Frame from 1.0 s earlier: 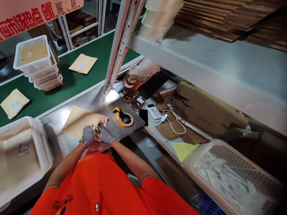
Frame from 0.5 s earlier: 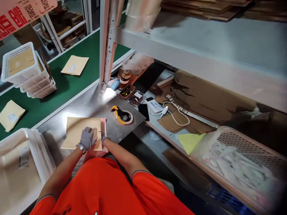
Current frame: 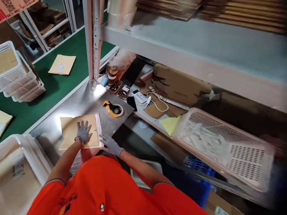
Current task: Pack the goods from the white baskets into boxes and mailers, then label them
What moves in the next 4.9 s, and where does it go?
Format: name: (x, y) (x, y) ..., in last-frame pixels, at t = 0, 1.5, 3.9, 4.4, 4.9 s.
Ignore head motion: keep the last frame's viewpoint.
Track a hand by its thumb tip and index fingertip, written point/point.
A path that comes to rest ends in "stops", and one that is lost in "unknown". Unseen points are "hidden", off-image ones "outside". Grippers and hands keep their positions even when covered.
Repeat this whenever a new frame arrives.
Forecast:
tan padded mailer: (80, 131) (81, 129) (83, 129) (82, 131) (75, 143)
white shipping label: (18, 165) hidden (17, 173) (47, 161) (80, 147)
left hand: (92, 133)/(91, 125) (89, 138)/(87, 124) (28, 166)/(23, 170) (18, 171)/(18, 173) (69, 143)/(74, 139)
right hand: (101, 146)/(99, 142) (269, 164)/(279, 163) (93, 127)/(92, 121) (94, 145)/(96, 142) (81, 142)/(83, 143)

